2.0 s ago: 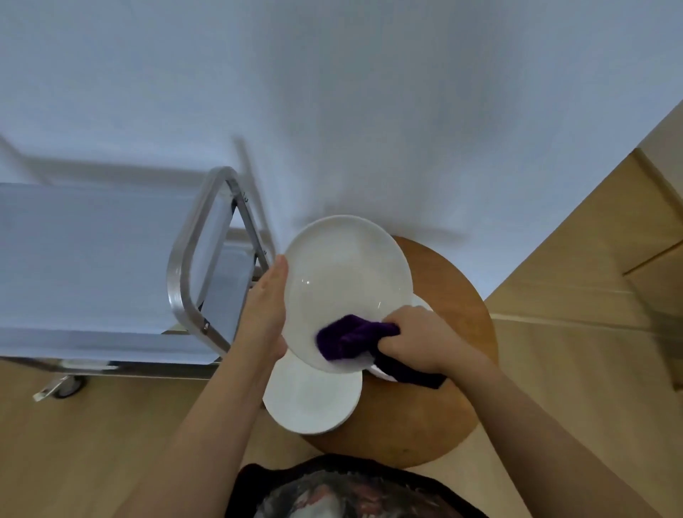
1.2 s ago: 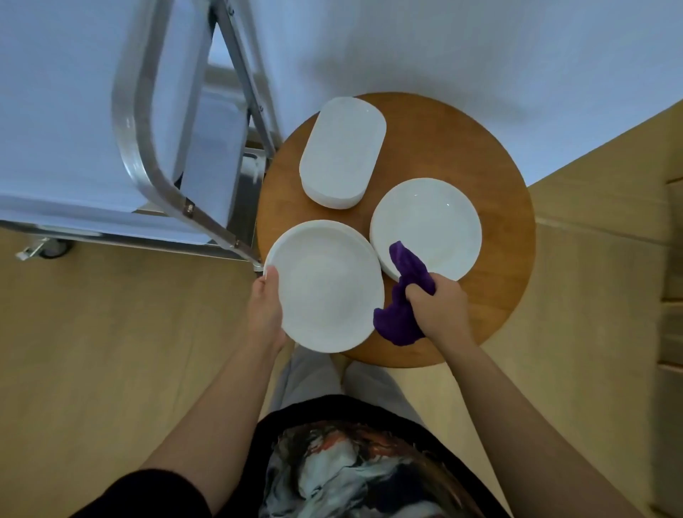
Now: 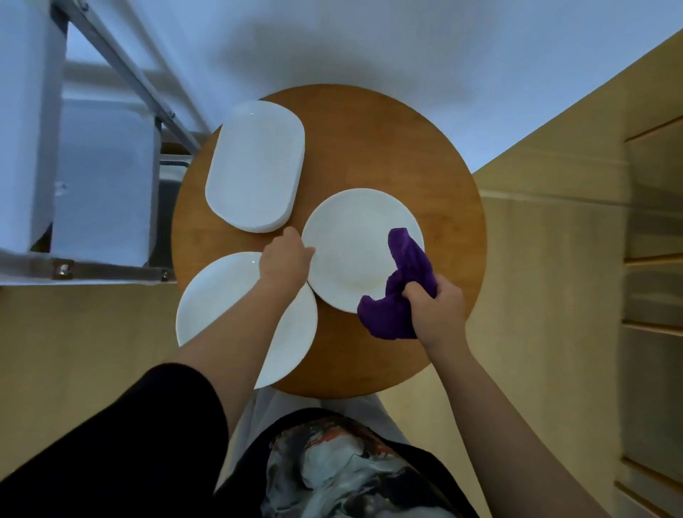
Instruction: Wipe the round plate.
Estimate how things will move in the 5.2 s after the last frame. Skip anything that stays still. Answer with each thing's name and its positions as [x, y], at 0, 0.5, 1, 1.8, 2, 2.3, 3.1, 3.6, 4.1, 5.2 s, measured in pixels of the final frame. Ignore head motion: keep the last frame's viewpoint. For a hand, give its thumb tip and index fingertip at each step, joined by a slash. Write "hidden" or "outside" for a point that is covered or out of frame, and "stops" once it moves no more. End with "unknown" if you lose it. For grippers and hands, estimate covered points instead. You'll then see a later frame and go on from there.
purple cloth: [399, 290] [418, 284] [431, 283] [363, 208] [288, 226] [339, 364] [348, 309] [409, 248] [346, 335] hidden
round white plate: [363, 250] [358, 249] [364, 244] [413, 244] [387, 212] [364, 210] [418, 301] [339, 172] [316, 180] [281, 260]
left hand: [309, 243]/[294, 243] [319, 222]/[314, 230] [309, 206]/[330, 215] [229, 192]/[308, 181] [142, 131]/[268, 158] [73, 90]/[240, 181] [148, 165]/[303, 212] unknown
right hand: [404, 288]/[404, 293] [424, 280]/[423, 282] [433, 276]/[431, 267] [296, 194]/[337, 32] [236, 302]/[173, 139] [326, 396]/[255, 332] [263, 347]/[212, 122] [350, 246]/[476, 122] [293, 369]/[319, 301] unknown

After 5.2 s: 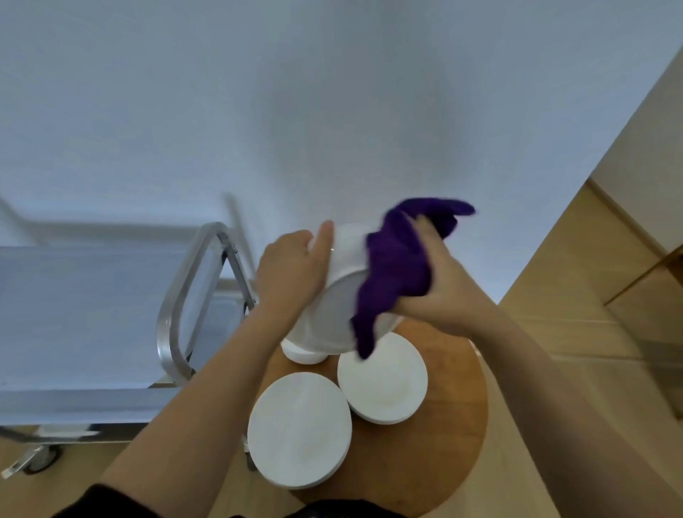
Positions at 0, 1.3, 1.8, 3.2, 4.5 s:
purple cloth: [400, 260] [421, 289] [386, 299] [397, 353] [368, 465]
round white plate: [344, 289] [367, 295] [360, 258] [326, 280] [299, 428]
left hand: [326, 217]/[304, 260] [327, 225]/[338, 246] [306, 207]/[314, 225] [310, 249]/[306, 271] [249, 429]/[248, 441]
right hand: [372, 301]/[381, 232] [412, 264]/[408, 219] [388, 275]/[413, 261] [406, 306]/[398, 310] [349, 430]/[353, 438]

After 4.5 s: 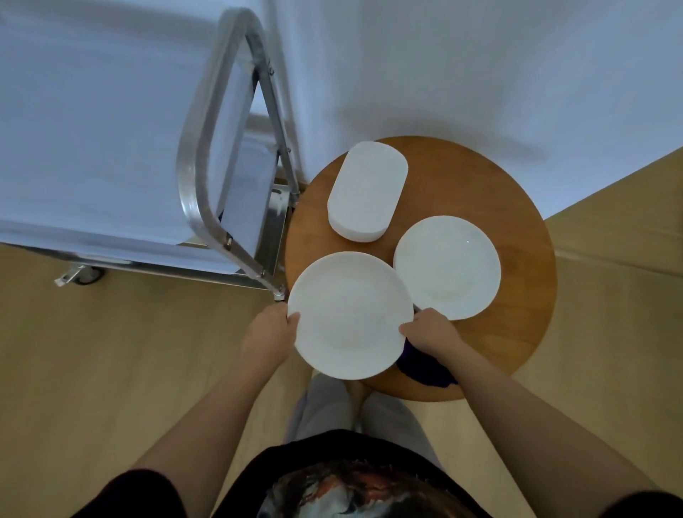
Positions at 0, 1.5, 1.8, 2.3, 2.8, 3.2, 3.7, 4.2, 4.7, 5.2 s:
purple cloth: [424, 364] [471, 289] [486, 291] [489, 283] [553, 173] [497, 205] [655, 187] [588, 143] [648, 144] [628, 164]
round white plate: [447, 267] [446, 269] [452, 263] [474, 262] [555, 224] [526, 162] [521, 195] [588, 243] [563, 119] [625, 37]
left hand: [295, 308]/[293, 317] [399, 250]/[390, 248] [424, 227]/[415, 236] [438, 225]/[443, 235] [486, 152]/[492, 166] [422, 87]/[452, 142] [440, 89]/[446, 150] [531, 33]/[540, 119] outside/[484, 28] outside/[503, 12]
right hand: [405, 326]/[412, 336] [478, 266]/[476, 263] [496, 268]/[497, 269] [463, 284]/[494, 264] [508, 176]/[540, 129] [476, 228]/[431, 202] [673, 184]/[609, 206] [470, 224]/[557, 34] [634, 91]/[679, 60] [644, 111]/[667, 110]

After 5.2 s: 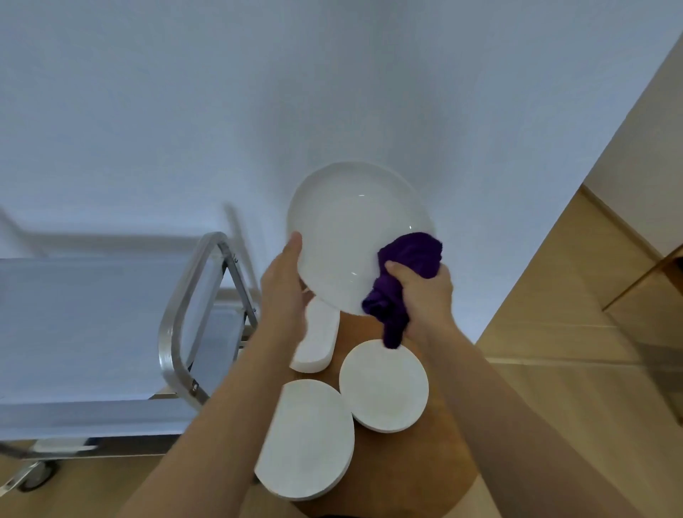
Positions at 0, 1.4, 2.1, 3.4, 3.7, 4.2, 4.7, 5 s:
purple cloth: [400, 283] [402, 347] [368, 291] [429, 276] [451, 276] [407, 307] [393, 339] [414, 339]
round white plate: [361, 238] [355, 262] [400, 267] [358, 251] [363, 286] [357, 309] [342, 291] [340, 321]
left hand: [295, 234]/[308, 237] [286, 195]/[306, 226] [358, 204]/[322, 256] [274, 234]/[304, 241] [285, 226]/[332, 247] [331, 268]/[344, 265] [354, 294]/[351, 308] [366, 361]/[378, 324]
right hand: [386, 261]/[410, 257] [421, 423]/[407, 409] [333, 300]/[356, 262] [428, 249]/[426, 231] [431, 238]/[419, 246] [403, 287]/[401, 296] [388, 298]/[383, 302] [384, 295]/[386, 304]

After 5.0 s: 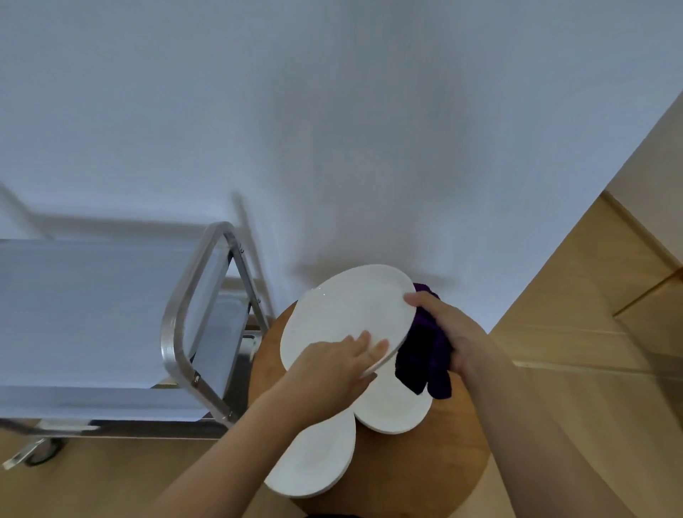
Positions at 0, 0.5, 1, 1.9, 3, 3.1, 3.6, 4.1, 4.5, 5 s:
purple cloth: [425, 347] [394, 402] [361, 443] [395, 403] [435, 403] [436, 400] [429, 356] [369, 287] [365, 336] [375, 339]
round white plate: [348, 324] [324, 381] [295, 431] [301, 433] stops
round white plate: [388, 391] [388, 391] [388, 391] [388, 391] [385, 380] [384, 379] [401, 361] [406, 303] [388, 301] [399, 308]
left hand: [373, 367]/[388, 328] [265, 383]/[262, 380] [237, 435]/[243, 444] [349, 363]/[342, 366] [362, 337]/[365, 357] [360, 336]/[364, 359] [359, 328]/[371, 340] [338, 280]/[357, 288] [313, 276]/[356, 299] [328, 255]/[358, 293]
right hand: [396, 299]/[396, 307] [373, 383]/[377, 370] [346, 429]/[351, 416] [383, 384]/[391, 378] [430, 381]/[437, 381] [432, 381]/[440, 380] [407, 361]/[438, 339] [358, 287]/[359, 262] [368, 343]/[346, 335] [352, 364]/[330, 320]

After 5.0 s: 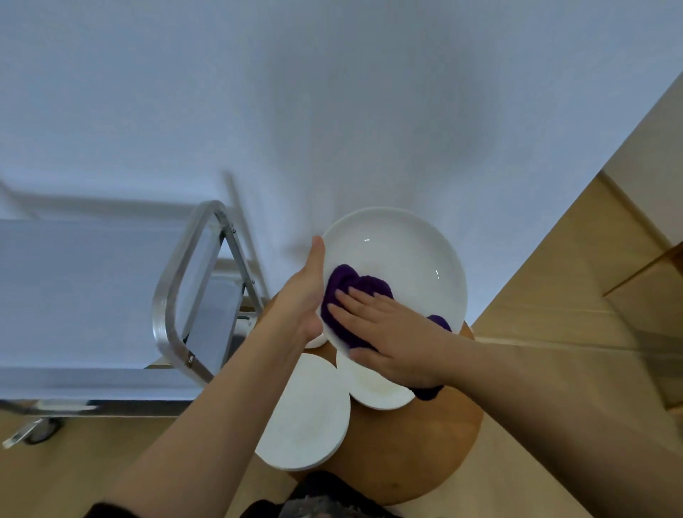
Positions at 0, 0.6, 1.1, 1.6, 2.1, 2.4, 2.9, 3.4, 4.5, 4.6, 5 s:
purple cloth: [368, 317] [417, 268] [377, 315] [358, 268] [366, 309] [403, 321] [427, 337] [356, 259] [407, 243] [400, 246] [417, 231]
round white plate: [393, 286] [370, 262] [356, 255] [391, 257] [361, 244] [361, 248] [346, 261] [337, 272] [379, 271] [383, 271] [373, 248]
left hand: [320, 233]/[352, 271] [288, 213]/[312, 243] [274, 214]/[303, 235] [309, 207]/[344, 234] [289, 196]/[319, 216] [325, 177]/[329, 199] [265, 230]/[290, 247] [317, 200]/[302, 244] [295, 214]/[316, 246] [298, 211]/[322, 246] [281, 195]/[308, 226]
right hand: [345, 342]/[323, 298] [387, 263]/[399, 223] [371, 351]/[361, 304] [341, 295]/[331, 239] [366, 334]/[371, 313] [370, 291]/[380, 274] [396, 293]/[396, 283] [330, 239]/[324, 172] [408, 176]/[385, 172] [362, 230]/[371, 162] [395, 219]/[420, 143]

